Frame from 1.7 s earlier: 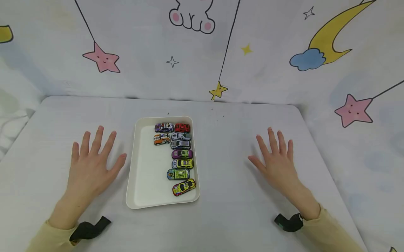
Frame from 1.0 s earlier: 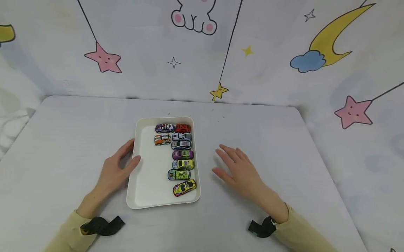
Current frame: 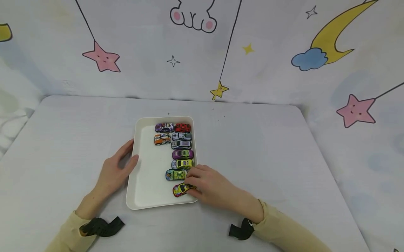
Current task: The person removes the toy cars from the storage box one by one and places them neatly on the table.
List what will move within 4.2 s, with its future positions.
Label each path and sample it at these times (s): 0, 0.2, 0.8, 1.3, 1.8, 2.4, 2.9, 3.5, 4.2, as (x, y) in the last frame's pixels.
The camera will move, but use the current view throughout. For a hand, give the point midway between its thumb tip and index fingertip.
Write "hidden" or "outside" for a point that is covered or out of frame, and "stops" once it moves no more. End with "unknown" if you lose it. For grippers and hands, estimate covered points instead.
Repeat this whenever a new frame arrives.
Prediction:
yellow toy car with red trim: (184, 188) (182, 189) (180, 187) (191, 161) (213, 142) (218, 132) (220, 128) stops
right hand: (187, 190) (186, 189) (184, 188) (197, 163) (218, 145) (223, 135) (226, 129) (228, 128) (201, 151)

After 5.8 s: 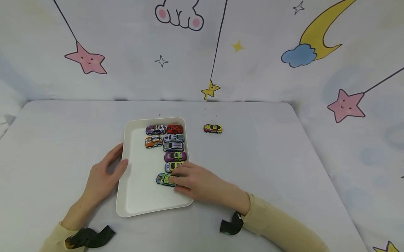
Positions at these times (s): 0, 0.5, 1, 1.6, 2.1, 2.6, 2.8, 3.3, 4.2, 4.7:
green and blue toy car: (168, 180) (168, 181) (165, 180) (187, 152) (216, 134) (214, 138) stops
right hand: (171, 187) (171, 185) (171, 182) (193, 155) (222, 135) (220, 137) (220, 138) (220, 136) (223, 134) (211, 144)

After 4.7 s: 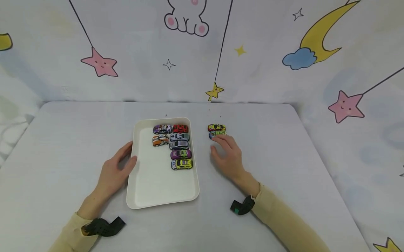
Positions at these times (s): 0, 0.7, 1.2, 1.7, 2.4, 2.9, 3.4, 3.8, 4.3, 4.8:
yellow and white toy car: (182, 164) (182, 164) (182, 165) (181, 166) (177, 167) (185, 155) (203, 146) (214, 143) (217, 143) (218, 145)
right hand: (214, 142) (189, 162) (183, 167) (181, 168) (178, 169) (188, 157) (206, 147) (218, 143) (221, 143) (221, 144)

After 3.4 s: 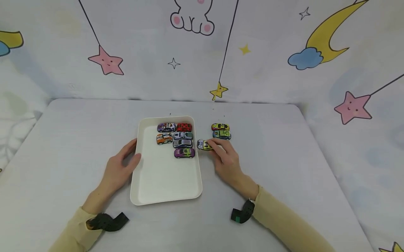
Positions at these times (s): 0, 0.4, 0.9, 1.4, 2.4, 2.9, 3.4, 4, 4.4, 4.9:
yellow and white toy car: (206, 145) (217, 142) (221, 143) stops
right hand: (210, 146) (221, 142) (225, 142) (225, 143) (228, 142) (229, 143) (230, 142) (207, 150) (187, 149) (184, 154)

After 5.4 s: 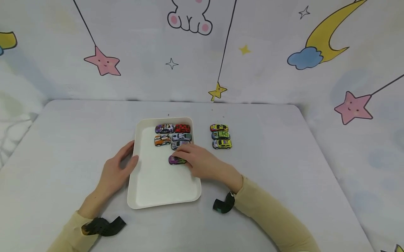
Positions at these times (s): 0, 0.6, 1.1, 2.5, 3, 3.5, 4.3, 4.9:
purple and green toy car: (179, 160) (177, 162) (183, 150) (238, 127) stops
right hand: (180, 159) (179, 160) (187, 150) (243, 126) (242, 127) (243, 128) (247, 125) (236, 134)

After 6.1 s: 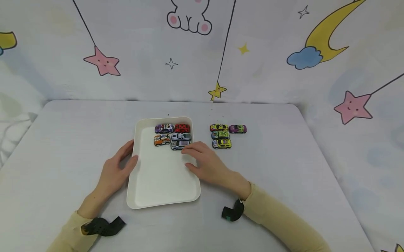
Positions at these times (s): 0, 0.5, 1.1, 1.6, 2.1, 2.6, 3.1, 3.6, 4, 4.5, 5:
silver-gray toy car: (181, 145) (181, 145) (180, 146) (181, 148) (177, 152) (180, 143) (204, 138) (232, 134) (238, 135) stops
right hand: (184, 160) (182, 159) (184, 148) (183, 149) (180, 150) (186, 144) (210, 138) (237, 133) (244, 133) stops

